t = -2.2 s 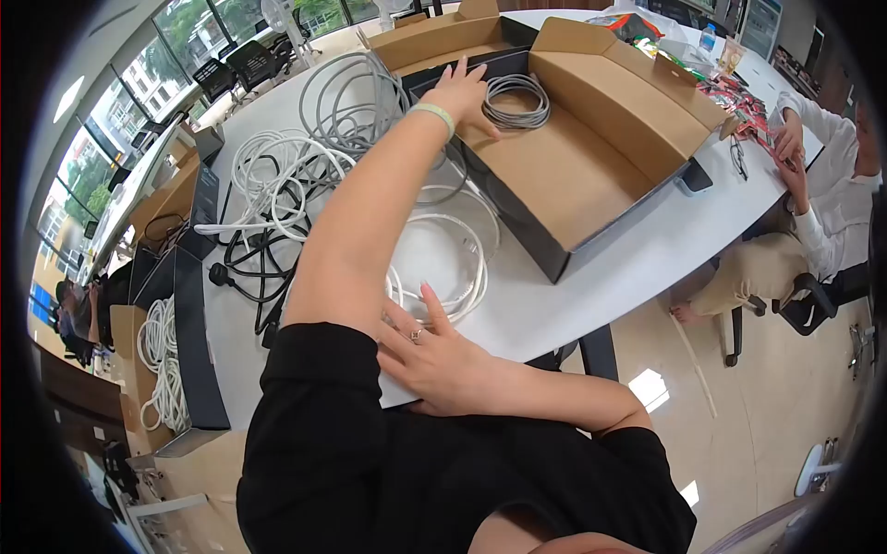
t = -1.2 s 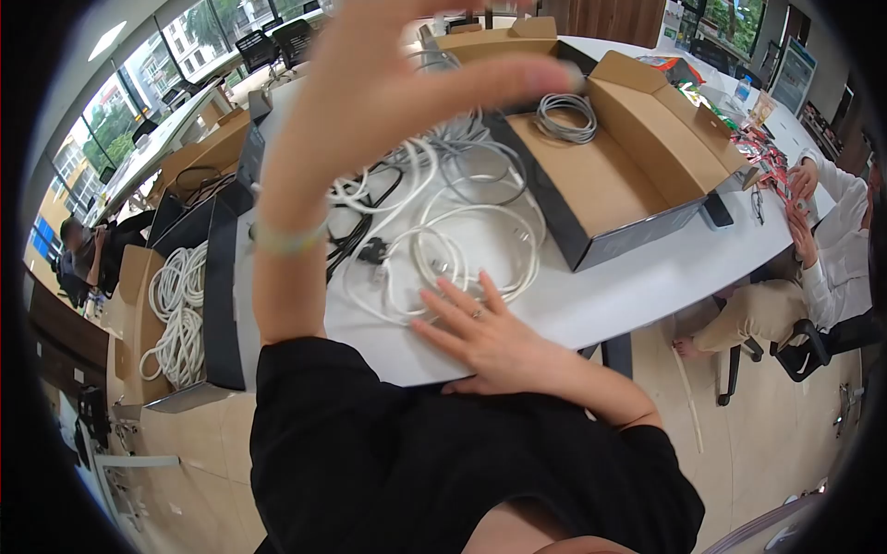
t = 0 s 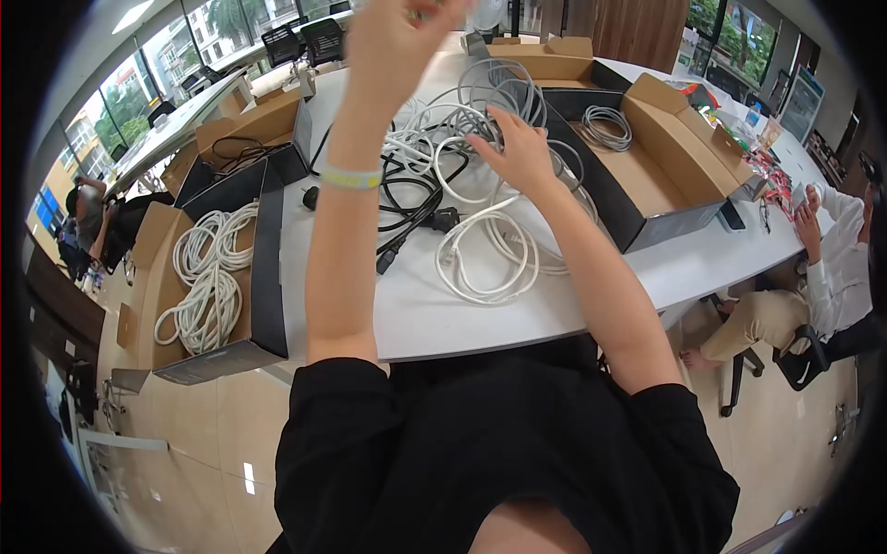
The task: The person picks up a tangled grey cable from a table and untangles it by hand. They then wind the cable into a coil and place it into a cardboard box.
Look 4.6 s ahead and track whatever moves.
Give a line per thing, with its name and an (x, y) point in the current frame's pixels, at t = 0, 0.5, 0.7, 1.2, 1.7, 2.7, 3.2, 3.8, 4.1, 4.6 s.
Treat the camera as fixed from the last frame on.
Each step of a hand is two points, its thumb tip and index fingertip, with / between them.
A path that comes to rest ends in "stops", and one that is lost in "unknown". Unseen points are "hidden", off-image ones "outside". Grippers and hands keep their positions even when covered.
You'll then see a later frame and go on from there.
long tangled grey cable: (492, 104) (515, 109) (486, 85) (554, 43) (441, 15) (391, 69) (407, 87) (460, 109) (416, 121) (402, 143)
loose white cable: (420, 155) (420, 155) (359, 147) (370, 174) stops
left hand: (469, 6)/outside (347, 96)/(347, 88) (336, 116)/(336, 85) (527, 110)/(512, 58) (352, 20)/outside outside outside (450, 25)/outside (358, 2)/outside outside
right hand: (472, 145)/(491, 110) (496, 109)/(533, 89) (504, 44)/(514, 46) outside (661, 9)/(647, 3) (425, 77)/(434, 47) (438, 64)/(444, 29) (457, 66)/(467, 39) (480, 60)/(469, 45) (478, 92)/(459, 88)

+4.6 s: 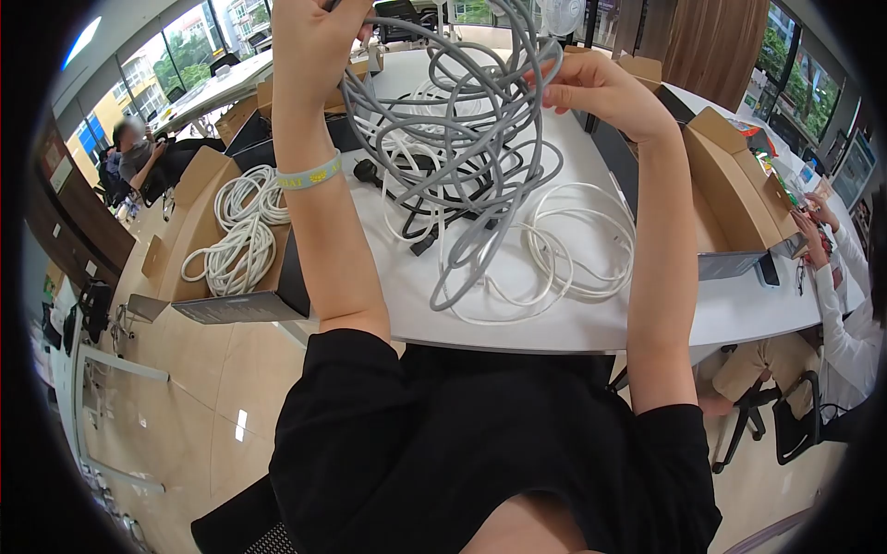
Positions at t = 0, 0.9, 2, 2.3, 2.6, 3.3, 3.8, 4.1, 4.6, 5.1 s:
long tangled grey cable: (460, 132) (456, 129) (420, 96) (413, 75) (410, 69) (433, 66) (445, 94) (456, 86) (480, 56) (498, 55)
left hand: outside outside outside (242, 0)/outside (243, 10)/(251, 3) outside/(251, 2) outside outside outside outside
right hand: (543, 96)/(524, 89) (593, 52)/(566, 40) (543, 116)/(520, 102) (509, 93)/(488, 68) (504, 76)/(515, 52) (598, 50)/(604, 50) (653, 82)/(637, 79) (537, 110)/(559, 96) (530, 47)/(556, 47) (531, 50)/(545, 54)

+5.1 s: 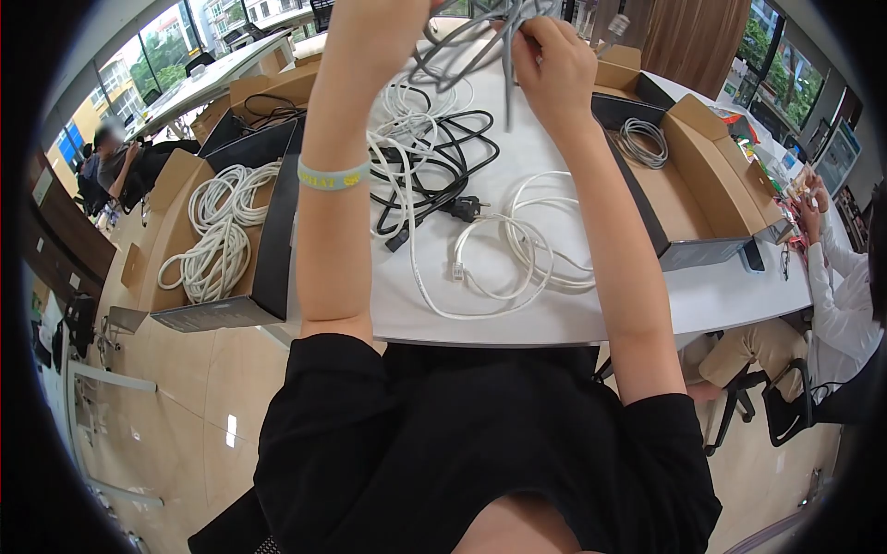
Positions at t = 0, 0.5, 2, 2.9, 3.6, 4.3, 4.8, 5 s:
long tangled grey cable: (471, 42) (480, 91) (509, 83) (461, 136) (462, 117) (511, 122) (533, 116) (533, 118)
left hand: outside (479, 20)/(477, 30) (535, 61)/(524, 18) (415, 96)/(480, 41) (413, 93)/(469, 19) (511, 92)/(539, 46) (520, 81)/(549, 29) (518, 84)/(562, 33)
right hand: (505, 36)/(520, 40) (507, 48)/(520, 45) (524, 56)/(527, 43) (539, 83)/(500, 61) (581, 26)/(559, 19) (567, 52)/(554, 48) (598, 7)/(593, 16) (594, 15)/(592, 21)

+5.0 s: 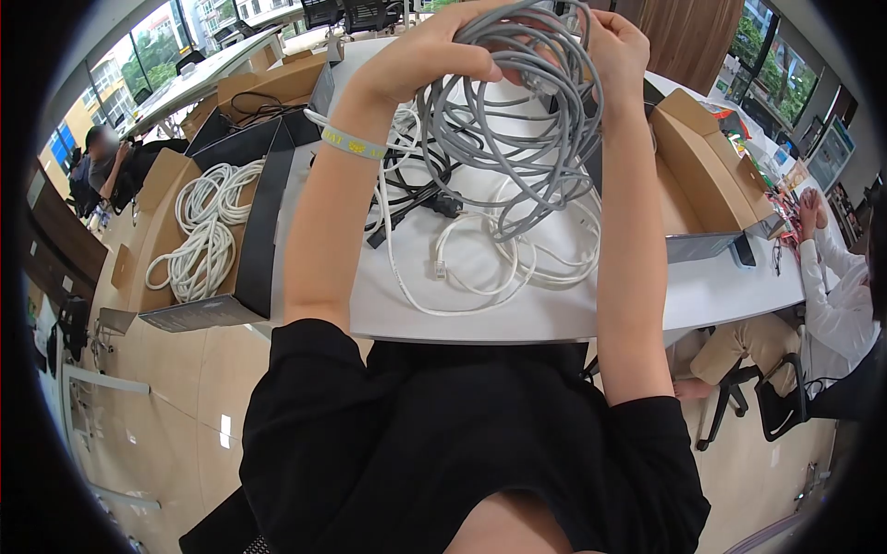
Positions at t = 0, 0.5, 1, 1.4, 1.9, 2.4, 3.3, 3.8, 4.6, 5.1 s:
long tangled grey cable: (516, 111) (527, 103) (528, 109) (465, 82) (428, 76) (413, 51) (399, 52) (392, 28) (413, 61) (392, 37)
left hand: (496, 75)/(543, 24) (534, 60)/(543, 19) (543, 66)/(548, 34) outside outside outside outside outside outside outside
right hand: (579, 7)/(578, 14) (546, 33)/(562, 32) (561, 35)/(574, 42) (701, 36)/(688, 29) outside (527, 30)/(517, 36) (553, 30)/(546, 29) (633, 28)/(634, 20) (580, 63)/(558, 48) (651, 24)/(656, 10)

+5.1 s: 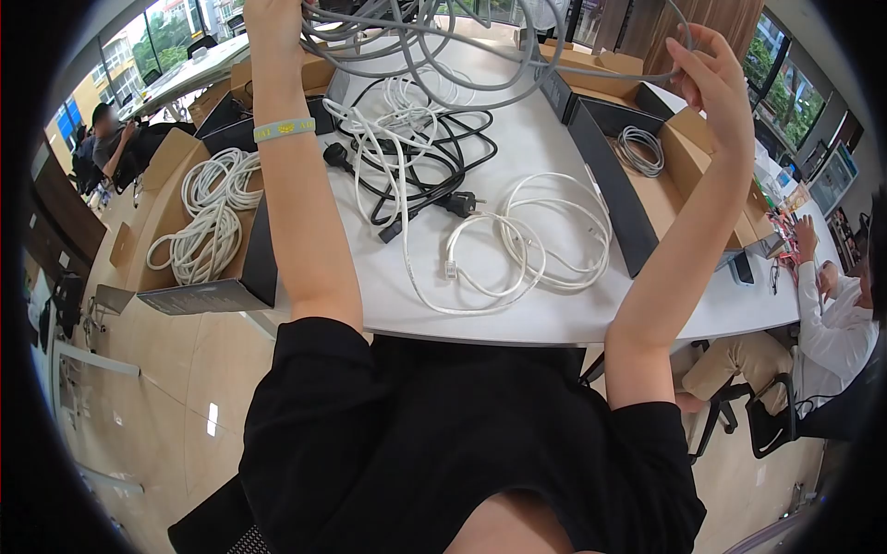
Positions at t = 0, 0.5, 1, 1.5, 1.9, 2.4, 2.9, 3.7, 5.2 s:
long tangled grey cable: (423, 35) (431, 46) (404, 28) (323, 57) (332, 78) (383, 103) (367, 94) (429, 128) (435, 118)
left hand: outside outside outside (281, 17)/(260, 30) (302, 27)/(286, 39) (427, 5)/outside (534, 2)/(570, 22) outside (560, 20)/(582, 112)
right hand: (672, 45)/(676, 31) (542, 87)/(540, 74) (567, 26)/(564, 38) (778, 99)/(755, 90) (789, 87)/(725, 55) (761, 34)/outside outside (540, 79)/(533, 72) (557, 77)/(531, 50)

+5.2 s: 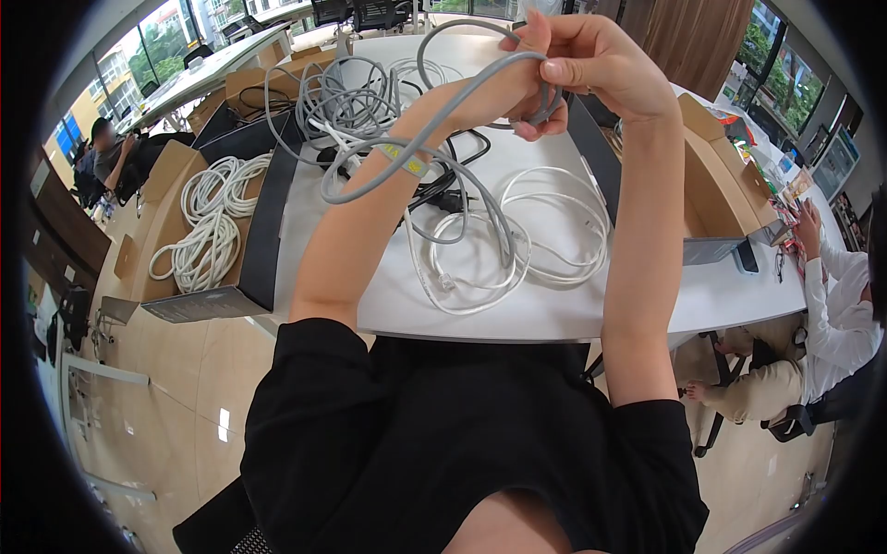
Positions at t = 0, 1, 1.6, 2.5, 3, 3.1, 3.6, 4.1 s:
long tangled grey cable: (416, 118) (450, 110) (442, 108) (412, 103) (412, 104) (406, 104) (400, 98) (430, 118)
left hand: (534, 10)/(569, 103) (493, 12)/(498, 60) (509, 12)/(527, 9) (588, 37)/outside (572, 24)/(578, 50) (540, 12)/(554, 43) outside outside/(537, 11)
right hand: (536, 68)/(510, 43) (556, 34)/(540, 52) outside outside/(614, 4) (650, 6)/(620, 10) outside/(602, 7) outside outside/(573, 27)

